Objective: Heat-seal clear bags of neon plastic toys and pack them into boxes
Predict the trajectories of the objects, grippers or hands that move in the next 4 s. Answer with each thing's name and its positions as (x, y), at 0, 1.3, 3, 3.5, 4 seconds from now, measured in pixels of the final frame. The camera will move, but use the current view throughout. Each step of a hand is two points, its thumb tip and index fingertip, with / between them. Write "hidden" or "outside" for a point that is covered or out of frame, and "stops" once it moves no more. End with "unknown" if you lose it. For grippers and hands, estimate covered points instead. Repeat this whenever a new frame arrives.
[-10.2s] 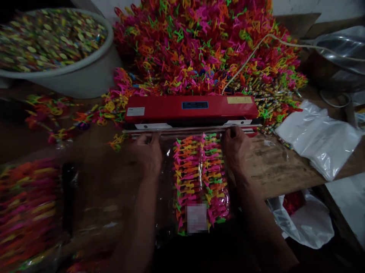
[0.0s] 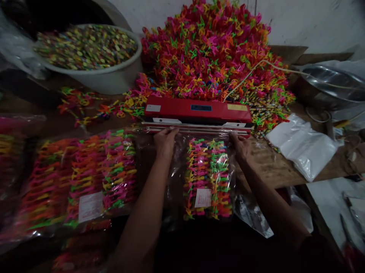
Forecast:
clear bag of neon toys: (205, 178) (202, 171) (200, 169) (200, 167) (204, 167)
red heat sealer: (197, 114) (197, 114) (197, 114) (203, 116) (204, 124)
left hand: (178, 129)/(177, 131) (169, 128)/(168, 132) (184, 109)/(183, 111) unknown
right hand: (231, 132)/(231, 141) (227, 130)/(227, 136) (201, 125)/(198, 127) (202, 122)/(202, 126) unknown

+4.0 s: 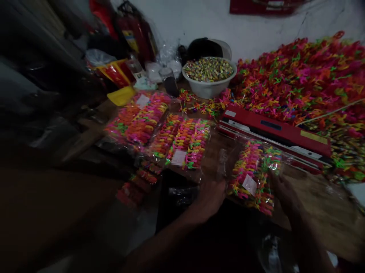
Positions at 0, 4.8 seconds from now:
clear bag of neon toys: (255, 174) (183, 140)
left hand: (227, 193)/(228, 182) (166, 218)/(174, 212)

